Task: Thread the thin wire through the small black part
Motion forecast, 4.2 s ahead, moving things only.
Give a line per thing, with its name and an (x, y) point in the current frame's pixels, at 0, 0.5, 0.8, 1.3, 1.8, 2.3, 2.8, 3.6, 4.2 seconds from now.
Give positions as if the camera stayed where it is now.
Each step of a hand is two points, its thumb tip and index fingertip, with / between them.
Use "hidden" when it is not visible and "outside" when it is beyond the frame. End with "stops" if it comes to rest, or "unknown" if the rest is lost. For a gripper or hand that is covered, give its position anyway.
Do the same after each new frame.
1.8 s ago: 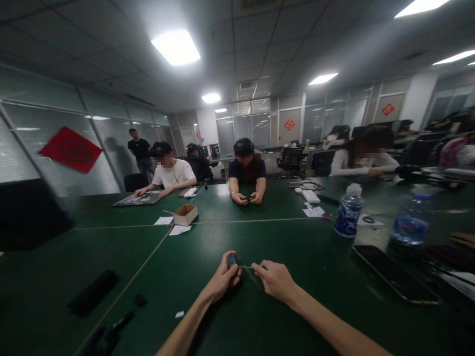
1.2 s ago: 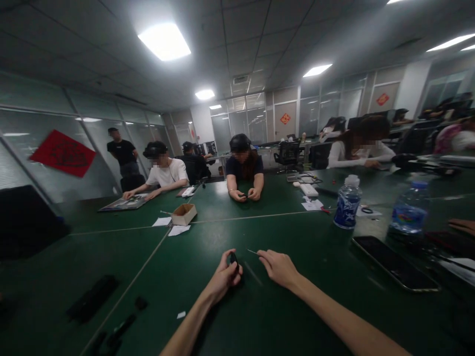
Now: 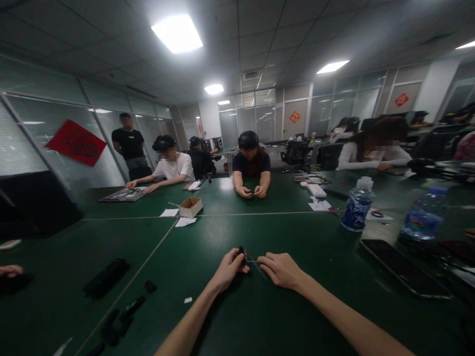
thin metal pick with black handle: (258, 263) (261, 260) (266, 250) (261, 263) (263, 262) (262, 265) (261, 263) (266, 255) (263, 266)
left hand: (245, 253)/(245, 256) (246, 253)/(245, 260) (254, 260)/(252, 265) (246, 254)/(247, 251) (246, 254)/(248, 254) (248, 255)/(249, 257) stops
right hand: (263, 266)/(259, 263) (264, 260)/(260, 258) (267, 251)/(264, 252) (263, 263)/(264, 267) (263, 262)/(264, 266) (262, 264)/(265, 266) (262, 263)/(264, 265) (266, 254)/(267, 259) (262, 266)/(264, 268)

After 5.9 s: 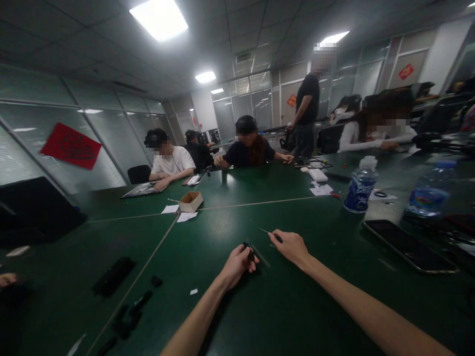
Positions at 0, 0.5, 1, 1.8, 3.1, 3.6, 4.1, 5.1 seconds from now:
black plastic housing: (249, 252) (244, 242) (245, 243) (245, 243) (242, 247) (247, 249) (247, 252) (238, 263)
thin metal pick with black handle: (272, 234) (265, 245) (261, 252) (262, 251) (255, 256) (271, 237) (309, 213) (257, 251)
small black plastic cap: hidden hidden hidden hidden hidden (258, 240) (258, 240) (254, 257)
left hand: (252, 246)/(253, 251) (243, 229)/(249, 240) (243, 232)/(248, 239) (242, 231)/(247, 237) (237, 232)/(239, 237) (242, 234)/(245, 240) (248, 236)/(247, 240) (248, 260)/(248, 260)
right hand: (271, 232)/(273, 237) (265, 246)/(263, 246) (262, 254)/(259, 252) (263, 254)/(259, 253) (254, 256)/(250, 264) (270, 240)/(265, 243) (304, 212)/(304, 215) (255, 261)/(252, 258)

